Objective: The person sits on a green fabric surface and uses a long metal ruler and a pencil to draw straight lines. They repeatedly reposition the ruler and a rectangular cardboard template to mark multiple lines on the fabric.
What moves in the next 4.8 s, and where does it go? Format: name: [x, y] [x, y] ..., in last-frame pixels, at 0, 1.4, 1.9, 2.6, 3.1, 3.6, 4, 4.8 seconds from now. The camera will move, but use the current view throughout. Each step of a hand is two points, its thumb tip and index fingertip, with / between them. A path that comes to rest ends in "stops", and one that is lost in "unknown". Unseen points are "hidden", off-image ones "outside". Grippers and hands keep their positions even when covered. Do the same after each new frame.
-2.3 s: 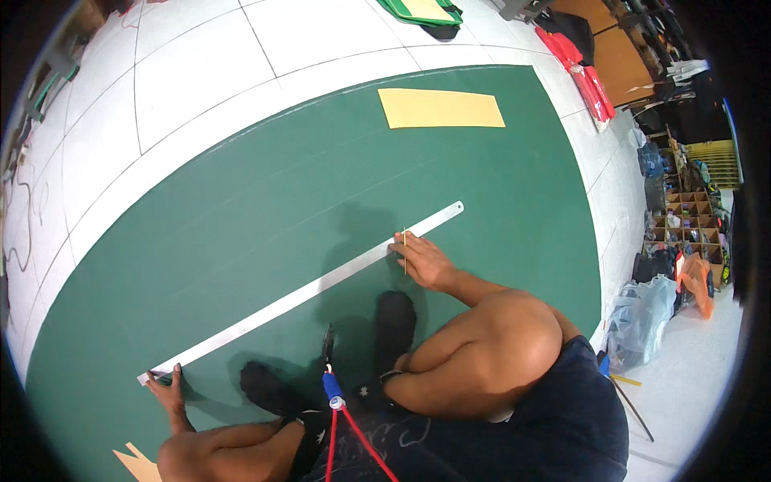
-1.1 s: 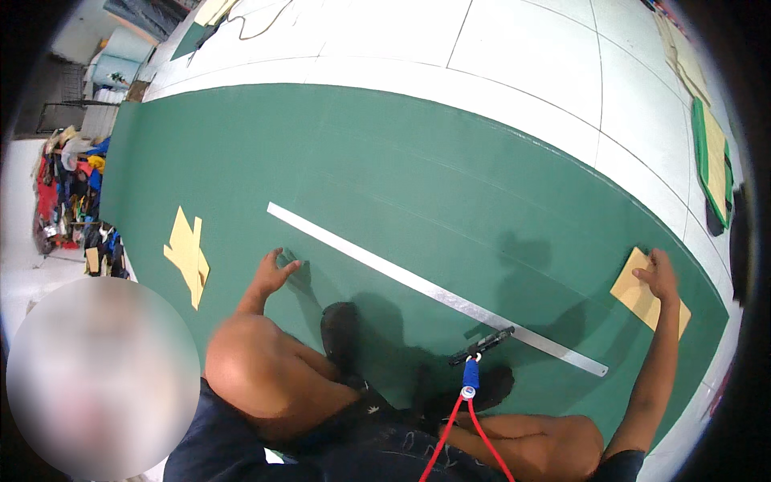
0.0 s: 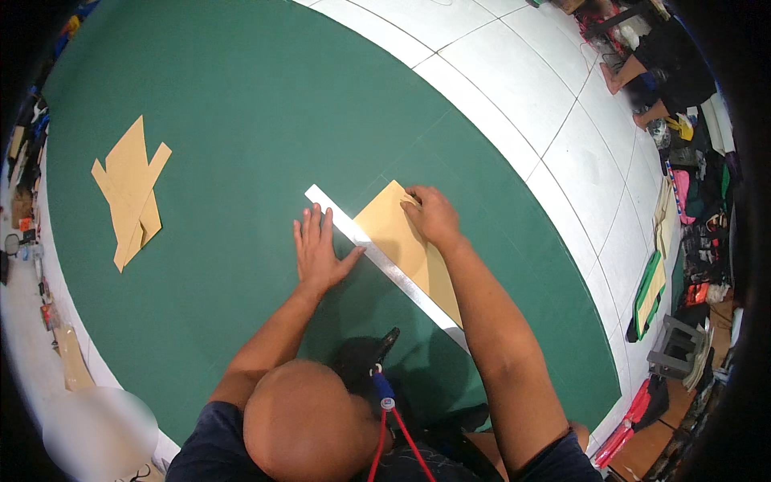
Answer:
long metal ruler: [422, 300] [422, 300] [422, 300] [414, 328] [407, 327] [401, 317] stops
rectangular yellow cardboard template: [422, 251] [429, 260] [461, 237] stops
yellow pencil: [412, 199] [399, 207] [565, 279] hidden hidden [535, 414] [530, 412] [505, 376]
left hand: [360, 249]/[326, 208] [351, 255]/[320, 214] [345, 250]/[313, 203] [311, 226]/[287, 185] [307, 224]/[282, 182] [308, 225]/[278, 181] unknown
right hand: [406, 204]/[410, 191] [397, 211]/[399, 196] [562, 280]/[567, 270] [509, 413]/[522, 411] [511, 416]/[520, 413] [540, 415]/[535, 412] [534, 410]/[532, 409] [503, 384]/[503, 379]

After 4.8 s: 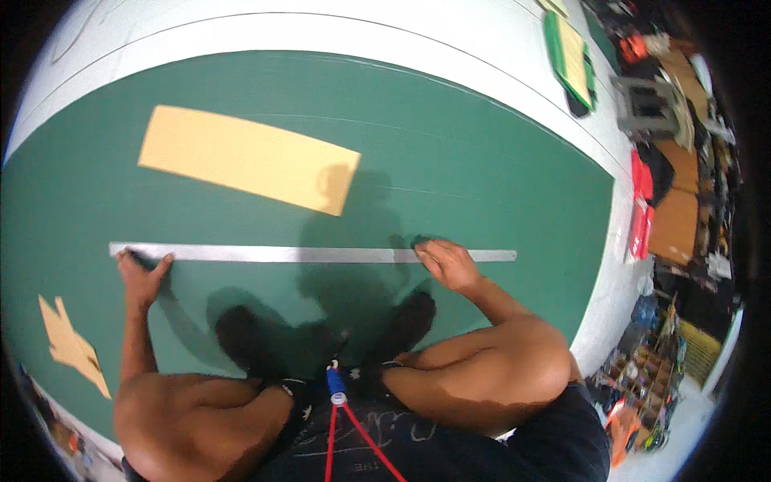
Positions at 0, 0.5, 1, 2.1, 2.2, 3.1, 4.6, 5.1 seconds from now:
long metal ruler: [316, 254] [316, 254] [316, 254] [316, 254] [316, 254] [316, 254] [321, 298] [328, 286]
yellow pencil: [419, 246] hidden hidden hidden hidden [441, 248] [515, 278] [498, 311]
left hand: [167, 259]/[124, 249] [177, 263]/[127, 256] [182, 262]/[130, 253] [181, 261]/[130, 254] [180, 258]/[129, 252] [174, 258]/[125, 248] [187, 305]/[154, 293] [165, 308]/[139, 296]
right hand: [423, 256]/[420, 251] [342, 253]/[333, 253] [157, 250]/[159, 244] [210, 245]/[200, 246] [264, 248]/[251, 248] [446, 261]/[436, 247] [515, 277]/[512, 276] [493, 314]/[496, 311]

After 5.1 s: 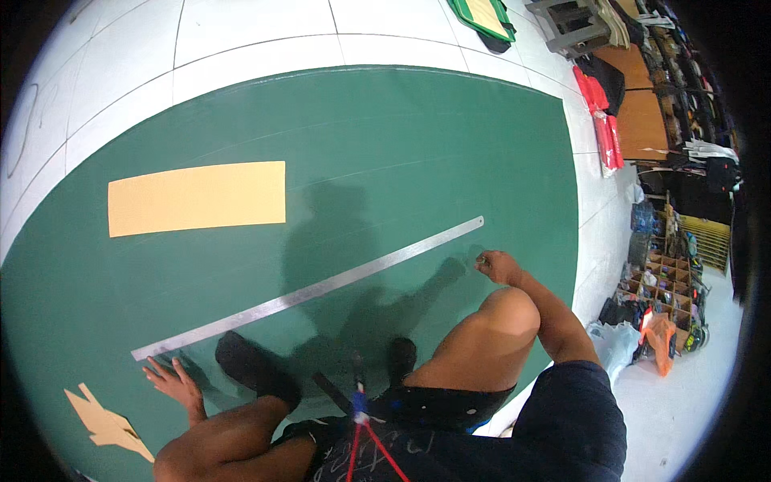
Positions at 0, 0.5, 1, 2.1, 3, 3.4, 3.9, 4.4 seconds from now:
long metal ruler: [311, 292] [303, 275] [294, 267] [295, 249] [292, 259] [282, 263] [300, 267] [300, 267]
rectangular yellow cardboard template: [196, 196] [196, 196] [196, 196] [196, 196] [196, 196] [196, 196] [196, 196] [181, 177]
left hand: [173, 360]/[148, 357] [222, 441]/[199, 439] [196, 418]/[174, 409] [158, 340]/[142, 335] [166, 339]/[138, 343] [174, 346]/[140, 352] [172, 346]/[142, 354] [180, 351]/[150, 356]
right hand: [476, 267]/[479, 262] [438, 240]/[440, 226] [445, 252]/[447, 229] [417, 271]/[433, 244] [429, 269]/[449, 244] [437, 268]/[452, 244] [418, 226]/[422, 208] [139, 196]/[138, 161]

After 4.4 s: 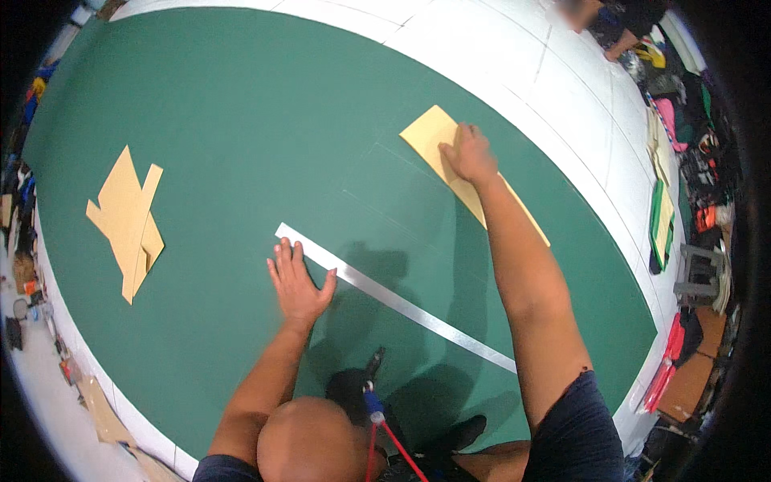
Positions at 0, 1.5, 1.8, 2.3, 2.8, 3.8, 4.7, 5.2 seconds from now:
rectangular yellow cardboard template: [479, 175] [419, 265] [419, 266] [447, 239] [453, 236] stops
yellow pencil: hidden hidden hidden hidden hidden [559, 389] [528, 377] [452, 323]
left hand: [329, 272]/[294, 243] [332, 270]/[296, 242] [331, 272]/[296, 243] [328, 268]/[295, 237] [314, 252]/[279, 220] [312, 251]/[276, 216] [315, 263]/[271, 221] [341, 278]/[287, 233]
right hand: [441, 146]/[462, 126] [370, 228]/[380, 207] [369, 227]/[378, 208] [423, 199]/[432, 179] [568, 390]/[572, 390] [562, 385]/[560, 383] [527, 373]/[528, 372] [451, 328]/[451, 323]

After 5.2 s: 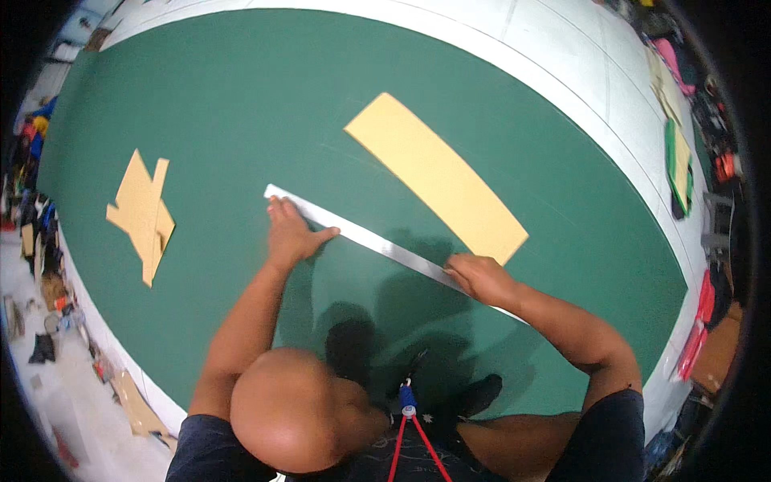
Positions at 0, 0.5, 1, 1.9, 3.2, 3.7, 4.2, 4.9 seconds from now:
long metal ruler: [412, 260] [412, 260] [412, 260] [412, 260] [433, 304] [447, 303] [412, 306] [412, 306]
yellow pencil: [449, 268] [307, 190] [302, 194] [602, 351] [530, 360] [549, 344] [539, 230] hidden
left hand: [335, 233]/[281, 198] [340, 236]/[285, 201] [339, 238]/[284, 202] [315, 220]/[274, 189] [284, 244]/[263, 216] [289, 252]/[281, 230] [261, 297]/[242, 277] [261, 347]/[245, 335]
right hand: [448, 272]/[449, 267] [303, 197]/[308, 193] [301, 199]/[304, 196] [598, 341]/[598, 340] [515, 372]/[526, 359] [531, 357]/[538, 349] [542, 237]/[538, 224] [476, 228]/[495, 203]

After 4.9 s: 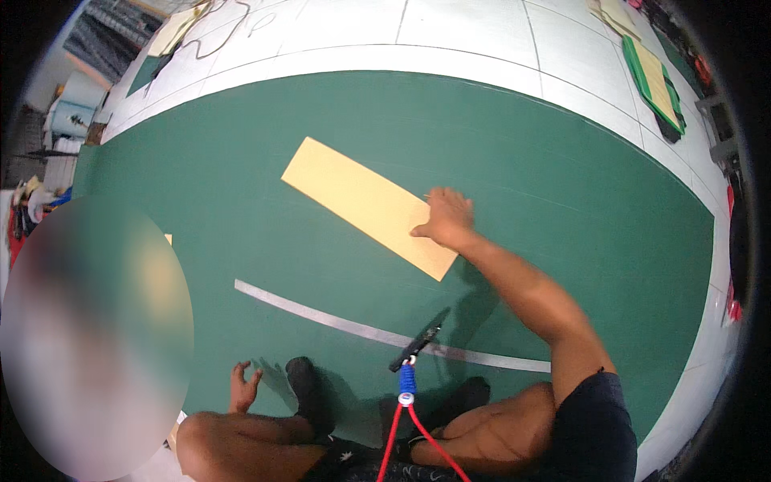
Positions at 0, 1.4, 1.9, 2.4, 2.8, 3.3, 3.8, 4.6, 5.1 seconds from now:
long metal ruler: [392, 339] [392, 339] [392, 339] [392, 339] [392, 339] [392, 339] [392, 339] [435, 327] [437, 330]
rectangular yellow cardboard template: [371, 207] [381, 268] [342, 282] [348, 282] [352, 281] [358, 282] [367, 250] stops
yellow pencil: hidden [334, 232] [293, 249] [290, 252] [291, 257] [291, 256] [432, 185] hidden hidden
left hand: [261, 374]/[249, 366] [286, 306]/[256, 291] [287, 308]/[257, 293] [287, 307]/[255, 293] [287, 308]/[256, 294] [286, 309]/[255, 294] [282, 301]/[252, 286] [271, 292]/[239, 274] [272, 294]/[242, 276]
right hand: [416, 232]/[431, 201] [327, 255]/[339, 230] [286, 258]/[293, 244] [285, 263]/[289, 247] [286, 263]/[290, 249] [287, 264]/[290, 249] [432, 199]/[441, 183] [546, 373]/[563, 366] [546, 376]/[561, 369]

